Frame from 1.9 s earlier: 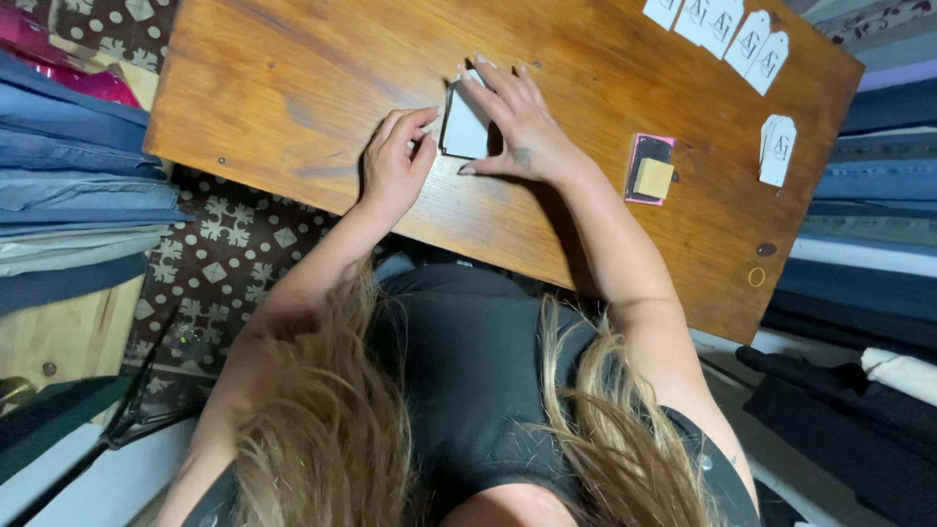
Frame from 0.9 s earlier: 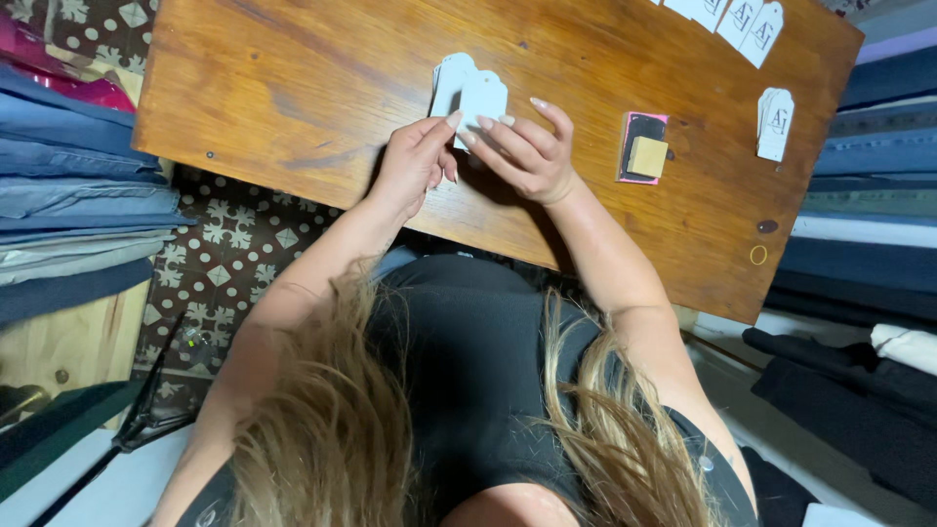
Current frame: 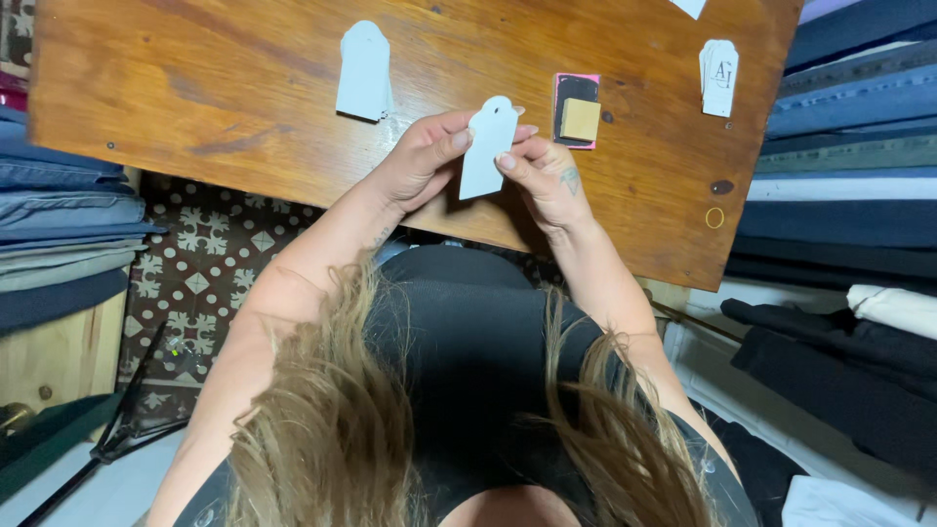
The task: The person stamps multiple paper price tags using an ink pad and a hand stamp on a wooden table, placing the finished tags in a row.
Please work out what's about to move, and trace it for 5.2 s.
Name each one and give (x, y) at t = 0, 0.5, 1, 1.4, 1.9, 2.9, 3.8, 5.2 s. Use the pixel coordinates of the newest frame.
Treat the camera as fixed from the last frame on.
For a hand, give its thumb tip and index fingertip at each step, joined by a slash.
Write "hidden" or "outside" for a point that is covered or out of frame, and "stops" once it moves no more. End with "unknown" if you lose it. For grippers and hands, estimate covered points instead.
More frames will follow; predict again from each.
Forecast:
wooden hand stamp: (580, 120) (580, 120) (580, 120) (581, 111) (579, 116) (482, 108) (474, 105) (509, 85)
white paper price tag: (488, 148) (490, 145) (483, 101) (473, 100) stops
white paper price tag: hidden (476, 122) (382, 75) (365, 67) stops
left hand: (483, 134)/(512, 116) (480, 118)/(493, 146) (367, 46)/(369, 85) (354, 34)/(350, 49) (333, 35)/(323, 36) (478, 179)/(463, 135) (472, 174)/(460, 137) (457, 126)/(463, 131)
right hand: (496, 159)/(500, 162) (505, 154)/(505, 156) (492, 120)/(497, 99) (561, 137)/(573, 114) (567, 141)/(570, 98) (469, 128)/(477, 89) (460, 126)/(468, 87) (492, 110)/(520, 71)

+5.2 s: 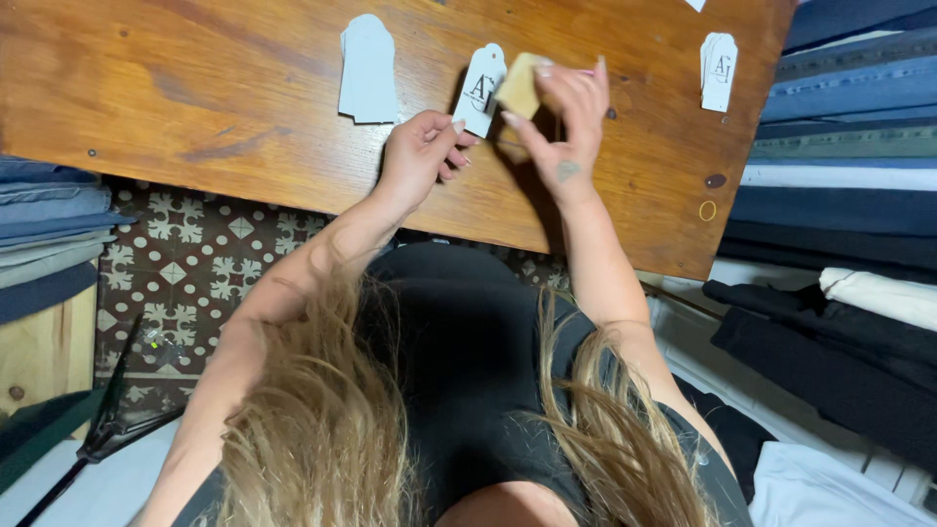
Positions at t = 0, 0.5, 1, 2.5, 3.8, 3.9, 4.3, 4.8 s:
wooden hand stamp: (520, 85) (581, 96) (582, 106) (585, 113) (527, 115) (494, 121) (479, 114) (475, 114)
white paper price tag: (479, 91) outside hidden hidden hidden hidden hidden hidden
white paper price tag: (372, 70) (372, 70) (372, 70) (414, 55) (469, 108) stops
left hand: (465, 126)/(469, 130) outside unknown
right hand: (505, 115)/(536, 74) (573, 123)/(605, 87) (566, 129)/(604, 87) (596, 132)/(601, 112) (529, 146)/(540, 112) (497, 150)/(499, 117) (478, 143)/(477, 110) (472, 142)/(471, 109)

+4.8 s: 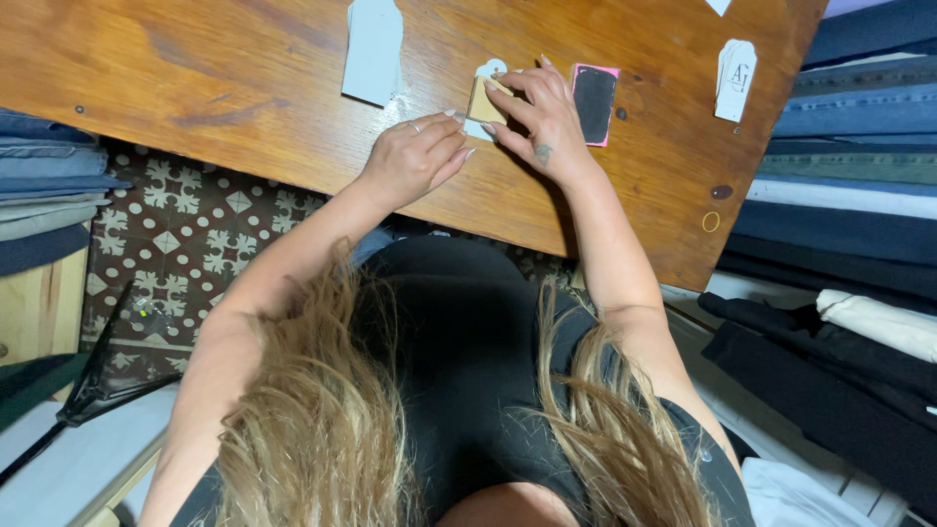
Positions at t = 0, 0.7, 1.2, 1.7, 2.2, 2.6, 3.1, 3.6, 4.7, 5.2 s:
wooden hand stamp: (488, 100) (492, 100) (494, 93) (603, 96) (596, 99) (603, 108) (593, 109) (594, 106) (592, 100) (496, 77)
white paper price tag: (480, 92) (480, 92) (483, 87) outside hidden hidden hidden hidden hidden hidden
white paper price tag: hidden hidden hidden hidden hidden (378, 48) (378, 48) (379, 43) (499, 70) (488, 69)
left hand: (476, 153)/(471, 140) (476, 153)/(470, 143) (473, 133)/(473, 135) outside/(426, 1) outside outside (380, 127)/(396, 45) (390, 73)/(394, 51) (496, 154)/(490, 132) (481, 150)/(469, 141)
right hand: (482, 129)/(485, 94) (482, 129)/(484, 93) (484, 121)/(492, 81) (592, 120)/(618, 85) (578, 122)/(614, 85) (593, 133)/(615, 94) (589, 131)/(610, 79) (590, 128)/(607, 88) (583, 135)/(594, 93) (493, 112)/(498, 69)

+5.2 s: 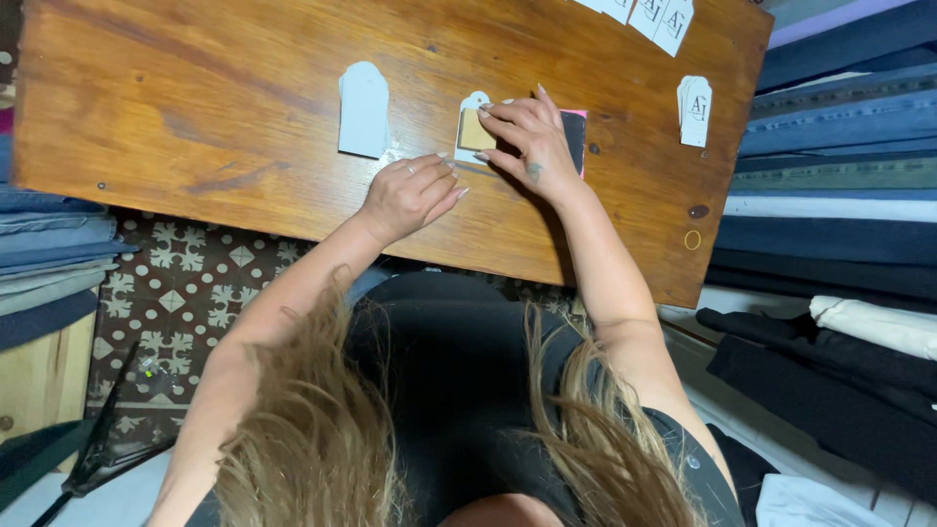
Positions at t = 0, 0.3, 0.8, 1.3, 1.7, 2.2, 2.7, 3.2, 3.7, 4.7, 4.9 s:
wooden hand stamp: (477, 129) (477, 129) (477, 128) (478, 121) (504, 106) (577, 120) (586, 139) (571, 150) (573, 144) (569, 145) (566, 146)
white paper price tag: (468, 126) (468, 126) (468, 126) (468, 126) (484, 96) outside outside hidden hidden hidden hidden
white paper price tag: hidden hidden hidden (363, 107) (363, 107) (363, 107) (363, 107) (363, 107) (367, 96) (479, 116) (474, 121)
left hand: (470, 194)/(457, 187) (474, 194)/(464, 172) (479, 197)/(474, 159) (459, 174)/(439, 140) (469, 131)/(470, 133) outside outside (383, 182)/(383, 96) (376, 161)/(379, 115) (503, 167)/(495, 139) (484, 183)/(474, 154)
right hand: (478, 159)/(479, 122) (475, 158)/(476, 120) (475, 156)/(474, 125) (477, 152)/(482, 112) (496, 142)/(519, 96) (564, 144)/(592, 112) (575, 159)/(600, 123) (567, 174)/(579, 123) (519, 186)/(524, 155) (560, 169)/(569, 135) (561, 170)/(563, 137)

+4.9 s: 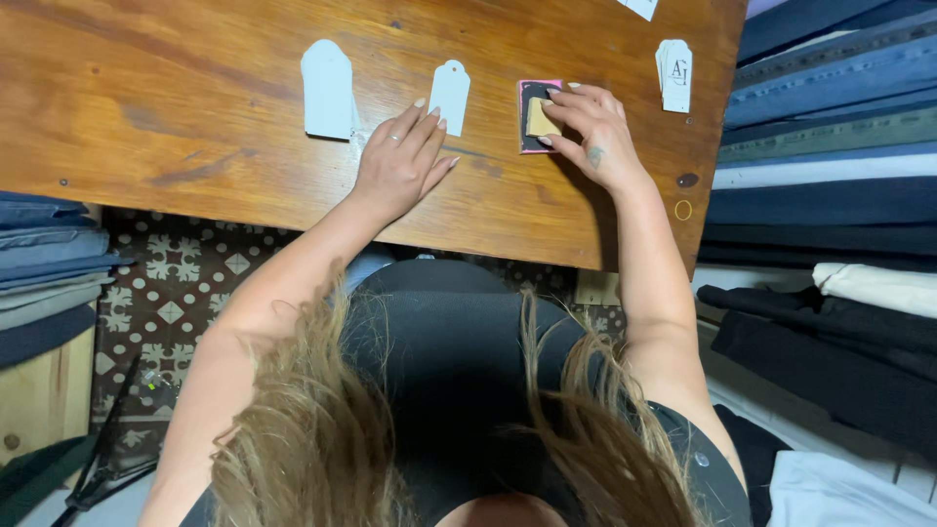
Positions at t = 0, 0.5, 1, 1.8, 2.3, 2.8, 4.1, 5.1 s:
wooden hand stamp: (543, 117) (521, 109) (443, 95) (442, 93) (446, 91) (527, 57) (546, 106) (546, 106)
white paper price tag: (449, 98) (445, 96) (445, 96) (445, 96) (449, 87) (432, 7) hidden hidden
white paper price tag: hidden (327, 88) (327, 88) (327, 88) (327, 88) (327, 88) (327, 88) (449, 73)
left hand: (461, 159)/(448, 129) (435, 153)/(421, 137) (440, 156)/(428, 142) (441, 159)/(430, 147) (438, 124)/(441, 121) (418, 26)/(428, 29) (358, 169)/(348, 90) (440, 91)/(438, 86)
right hand: (541, 144)/(541, 109) (516, 139)/(525, 101) (444, 126)/(450, 87) (442, 126)/(446, 91) (448, 119)/(457, 79) (518, 85)/(545, 45) (472, 134)/(472, 93) (566, 114)/(566, 94)

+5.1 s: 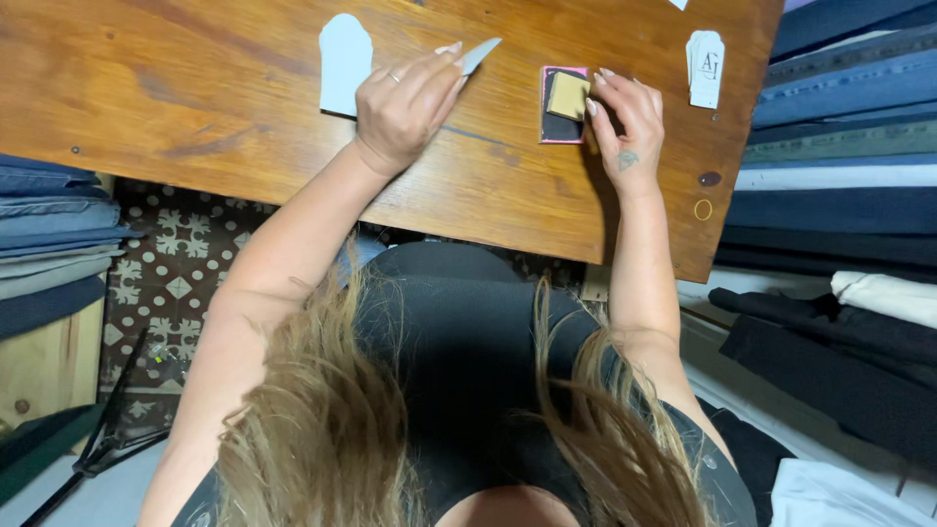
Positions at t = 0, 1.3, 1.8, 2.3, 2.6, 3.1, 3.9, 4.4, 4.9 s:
wooden hand stamp: (568, 97) (568, 97) (568, 97) (566, 93) (563, 90) (564, 97) (470, 71) stops
white paper price tag: (474, 59) (525, 144) (524, 144) (476, 73) (469, 72) stops
left hand: (465, 77)/(463, 71) (500, 169)/(505, 171) (493, 160)/(503, 170) (463, 85)/(460, 99) (463, 94)/(456, 92) (431, 108)/(428, 92) (442, 119)/(442, 110) (445, 122)/(444, 113) (449, 123)/(449, 123)
right hand: (591, 106)/(592, 85) (551, 164)/(519, 94) (546, 164)/(516, 90) (557, 117)/(563, 74) (553, 116)/(556, 78) (557, 122)/(558, 84) (465, 98)/(460, 60) stops

